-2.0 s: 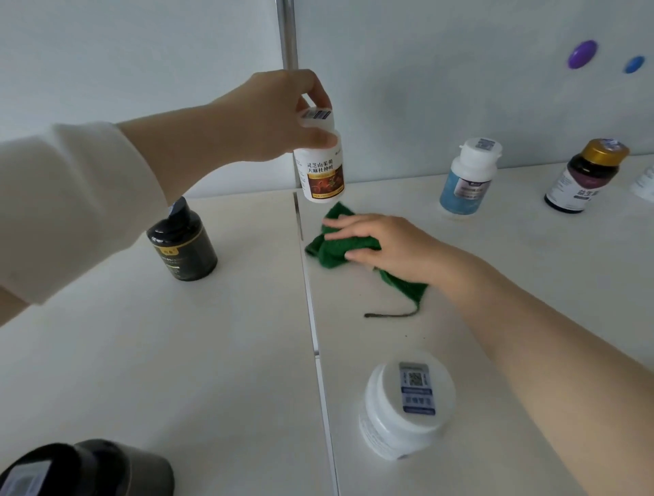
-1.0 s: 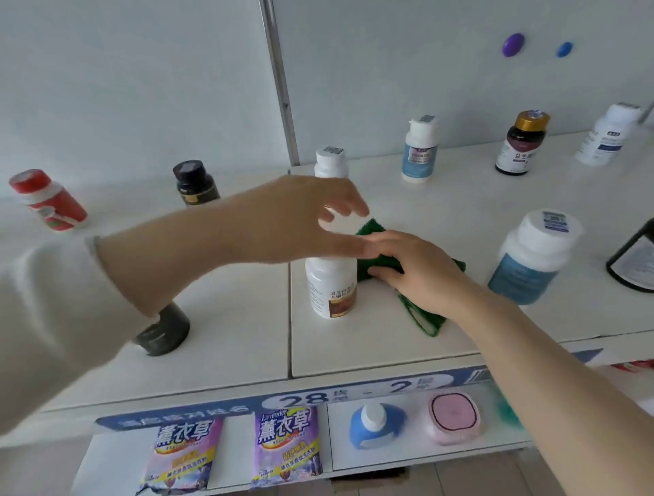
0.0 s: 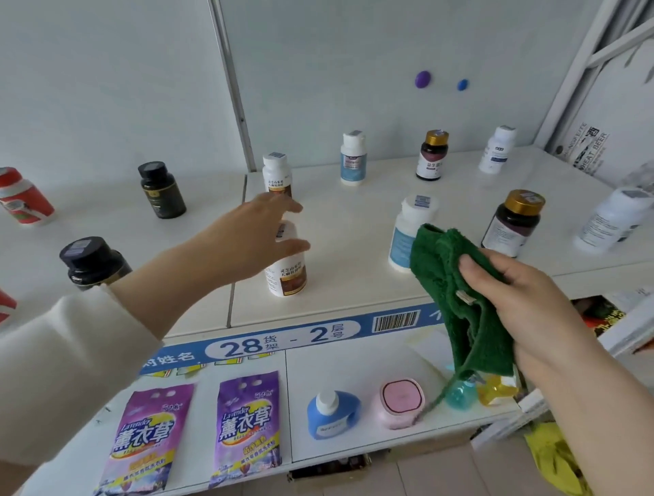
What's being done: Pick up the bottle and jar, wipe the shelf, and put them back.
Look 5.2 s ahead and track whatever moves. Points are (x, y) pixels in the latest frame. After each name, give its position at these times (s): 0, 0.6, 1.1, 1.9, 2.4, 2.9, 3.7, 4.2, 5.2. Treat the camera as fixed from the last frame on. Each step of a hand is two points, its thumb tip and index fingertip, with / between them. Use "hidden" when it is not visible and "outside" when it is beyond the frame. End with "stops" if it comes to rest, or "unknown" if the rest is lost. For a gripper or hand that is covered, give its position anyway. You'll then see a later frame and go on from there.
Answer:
green rag: (462, 302) (474, 237) (387, 264) (420, 309) (463, 242) (414, 198) (342, 209) (346, 195) (386, 208)
white bottle with light blue label: (411, 233) (397, 218) (351, 159) (376, 185) (396, 242) (405, 247) stops
white bottle with light blue label: (353, 157) (353, 157) (353, 157) (353, 157) (353, 157) (353, 157) (338, 106) (343, 125) (359, 152)
left hand: (313, 239)/(310, 201) (417, 196)/(401, 172) (370, 129)/(363, 107) (403, 160)/(393, 136) (430, 222)/(422, 194) (404, 145)/(391, 132) (343, 86)/(343, 73) (349, 112)/(352, 98) (366, 138)/(368, 123)
right hand: (454, 258)/(440, 252) (468, 195)/(455, 195) (388, 261)/(365, 244) (413, 299)/(387, 292) (455, 211)/(439, 199) (417, 169)/(407, 161) (331, 205)/(310, 193) (337, 189)/(325, 177) (381, 200)/(370, 189)

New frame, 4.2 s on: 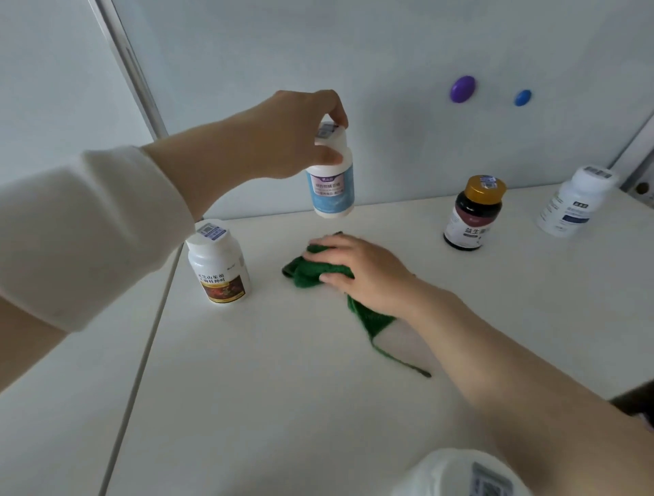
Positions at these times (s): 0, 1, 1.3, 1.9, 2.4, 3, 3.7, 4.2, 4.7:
green rag: (335, 276) (402, 312) (407, 355) (386, 330) outside outside outside (574, 446) (551, 431)
white bottle with light blue label: (465, 477) (465, 477) (465, 477) outside outside (466, 469) stops
white bottle with light blue label: (330, 172) (357, 221) (358, 243) (350, 235) stops
dark jar with gold lid: outside outside outside outside outside outside (618, 382) (629, 339) (631, 326)
left hand: (341, 152)/(347, 124) (370, 198)/(374, 168) (373, 222)/(375, 189) outside outside/(464, 437) outside/(516, 363) outside/(638, 309) outside outside
right hand: (320, 268)/(303, 245) (392, 301)/(374, 275) (401, 356)/(369, 341) (385, 366)/(363, 323) outside outside outside (575, 454)/(523, 423) (547, 425)/(494, 381)

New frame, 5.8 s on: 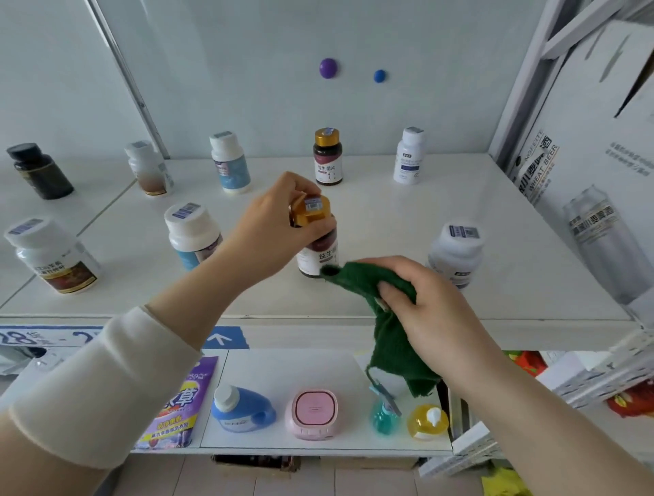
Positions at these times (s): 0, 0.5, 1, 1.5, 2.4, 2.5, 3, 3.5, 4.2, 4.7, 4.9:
green rag: (388, 319) (428, 104) (394, 172) (347, 185) (314, 196) (308, 213) (430, 210) (435, 217) (466, 201) (504, 201) (492, 230)
dark jar with gold lid: (315, 237) (321, 252) stops
dark jar with gold lid: (327, 156) (327, 156) (328, 156) (294, 96) (290, 111) (296, 117) (333, 151) (346, 154) stops
left hand: (336, 219)/(321, 191) (354, 205)/(330, 174) (340, 149)/(334, 131) (309, 82)/(298, 72) (307, 101)/(294, 87) (311, 109)/(300, 94) (346, 153)/(338, 137) (423, 128)/(428, 90) (433, 145)/(434, 134) (471, 110)/(468, 98) (561, 180)/(531, 172)
right hand: (375, 275)/(346, 258) (414, 55)/(393, 28) (374, 143)/(360, 139) (341, 171)/(341, 157) (307, 192)/(293, 171) (307, 215)/(286, 191) (429, 210)/(410, 190) (428, 222)/(414, 210) (457, 196)/(447, 181) (504, 194)/(498, 181) (486, 223)/(478, 205)

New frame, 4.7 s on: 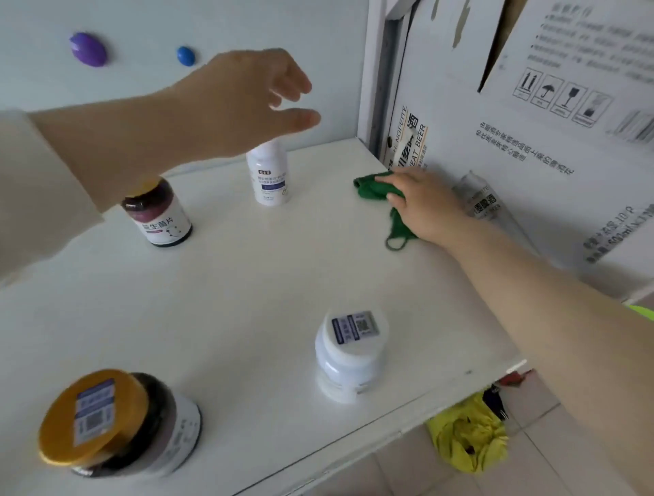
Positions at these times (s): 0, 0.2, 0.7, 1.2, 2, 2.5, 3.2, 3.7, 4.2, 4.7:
green rag: (388, 199) (387, 249) (404, 279) (356, 254) (169, 292) (410, 323) (442, 282) (435, 383) outside outside
white bottle with navy stripe: (349, 353) (349, 353) (327, 331) (143, 225) outside (282, 327) (338, 343) (342, 343) (341, 348) (341, 348)
left hand: (322, 109)/(313, 86) (490, 266)/(426, 217) (383, 318)/(376, 238) (172, 147)/(144, 63) outside (330, 277)/(302, 202) (375, 316)/(358, 262) (376, 309)/(353, 249) outside outside
right hand: (387, 193)/(377, 175) (379, 244)/(363, 219) (400, 275)/(385, 237) (352, 242)/(337, 217) (160, 290)/(134, 274) (405, 319)/(368, 305) (449, 269)/(430, 241) (448, 400)/(407, 368) outside outside

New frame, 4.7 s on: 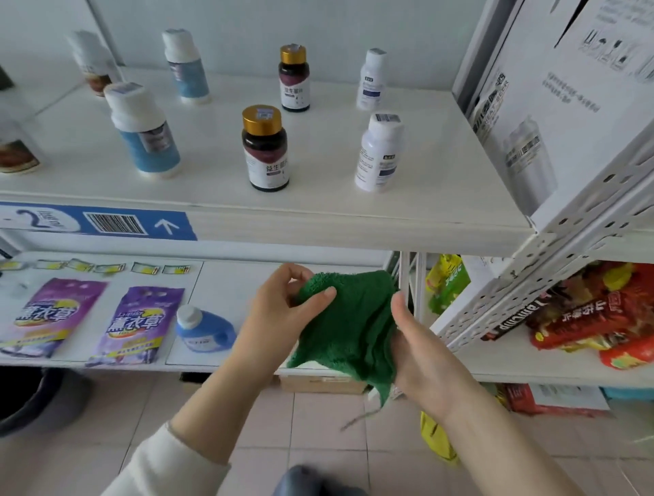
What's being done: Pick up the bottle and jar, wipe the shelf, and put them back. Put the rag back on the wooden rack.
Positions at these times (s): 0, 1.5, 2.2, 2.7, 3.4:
green rag: (347, 327) outside outside outside outside
left hand: (330, 287)/(317, 286) outside outside outside outside
right hand: (391, 293)/(346, 298) outside outside outside outside

